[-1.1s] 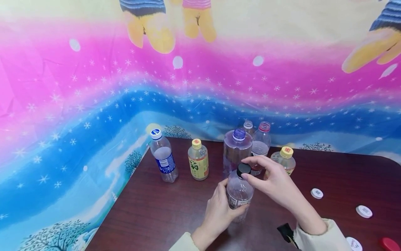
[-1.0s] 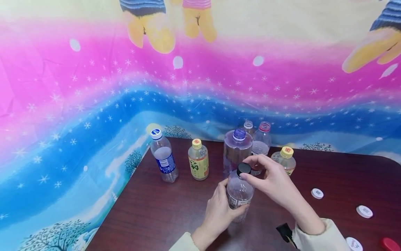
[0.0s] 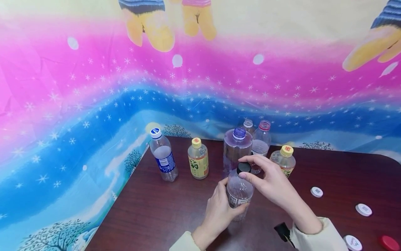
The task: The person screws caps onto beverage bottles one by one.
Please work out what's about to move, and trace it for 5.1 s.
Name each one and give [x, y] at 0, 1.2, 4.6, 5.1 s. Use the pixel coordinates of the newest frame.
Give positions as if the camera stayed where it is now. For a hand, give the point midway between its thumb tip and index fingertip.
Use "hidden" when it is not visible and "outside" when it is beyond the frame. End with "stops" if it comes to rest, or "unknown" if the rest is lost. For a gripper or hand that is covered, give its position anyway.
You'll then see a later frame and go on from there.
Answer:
clear bottle with white label: [239, 195] [239, 194] [147, 173] [148, 174]
black bottle cap: [244, 167] [244, 168] [135, 149] [136, 150]
left hand: [241, 192] [241, 192] [137, 172] [186, 173]

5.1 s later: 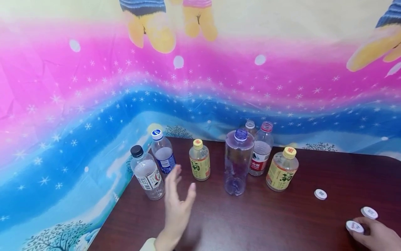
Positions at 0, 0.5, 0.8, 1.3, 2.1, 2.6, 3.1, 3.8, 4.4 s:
large purple-tinted bottle: [238, 163] [238, 163] [238, 163] [240, 163] [239, 187] [240, 194] stops
white cap with red print: hidden [346, 212] [339, 207] [332, 200] [316, 178] [273, 163] [244, 159] [241, 162] [241, 162]
left hand: [187, 175] [223, 164] [228, 159] [237, 160] [235, 182] [235, 191] stops

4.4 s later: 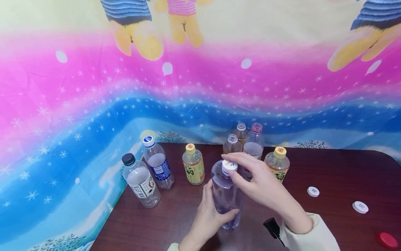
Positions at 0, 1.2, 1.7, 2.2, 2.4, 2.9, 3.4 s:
large purple-tinted bottle: [227, 195] [228, 194] [228, 194] [227, 194] [227, 194] [226, 195] [214, 189]
white cap with red print: [229, 165] [230, 165] [230, 166] [229, 165] [229, 165] [228, 165] [213, 156]
left hand: [228, 194] [228, 194] [228, 194] [228, 194] [227, 194] [227, 197] [212, 192]
right hand: [227, 163] [227, 166] [229, 165] [228, 164] [227, 164] [227, 165] [275, 145]

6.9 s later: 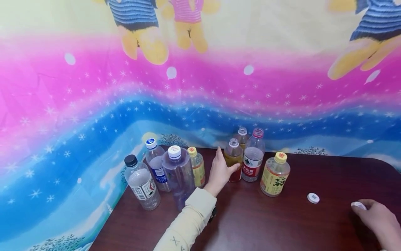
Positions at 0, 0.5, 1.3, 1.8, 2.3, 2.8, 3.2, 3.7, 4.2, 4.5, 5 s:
tea bottle with amber and red label: [233, 161] [233, 163] [238, 190] [245, 203] stops
white cap with QR code: [358, 206] [347, 190] [303, 175] [263, 177] [247, 179] stops
left hand: [230, 155] [235, 155] [240, 179] [247, 193] stops
right hand: [363, 208] [351, 188] [303, 174] [262, 176] [245, 178] [245, 180] stops

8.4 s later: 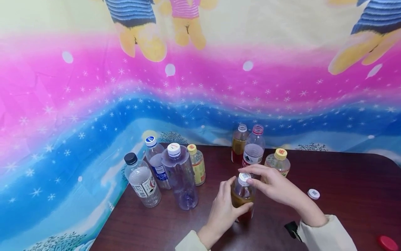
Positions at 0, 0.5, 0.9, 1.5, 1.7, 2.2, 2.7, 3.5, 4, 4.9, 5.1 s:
tea bottle with amber and red label: [242, 198] [242, 197] [243, 197] [243, 198] [243, 198] [242, 197] [241, 197] [230, 172] [224, 152] [216, 147] [216, 147]
white cap with QR code: [244, 178] [244, 177] [245, 177] [245, 177] [244, 178] [244, 177] [244, 178] [228, 151] [223, 136] [215, 131] [214, 131]
left hand: [246, 191] [246, 191] [246, 191] [246, 191] [246, 191] [246, 190] [243, 195] [230, 172] [224, 154] [216, 149] [216, 148]
right hand: [244, 176] [245, 177] [244, 178] [243, 178] [244, 179] [244, 179] [244, 178] [306, 151] [328, 184] [318, 195] [316, 196]

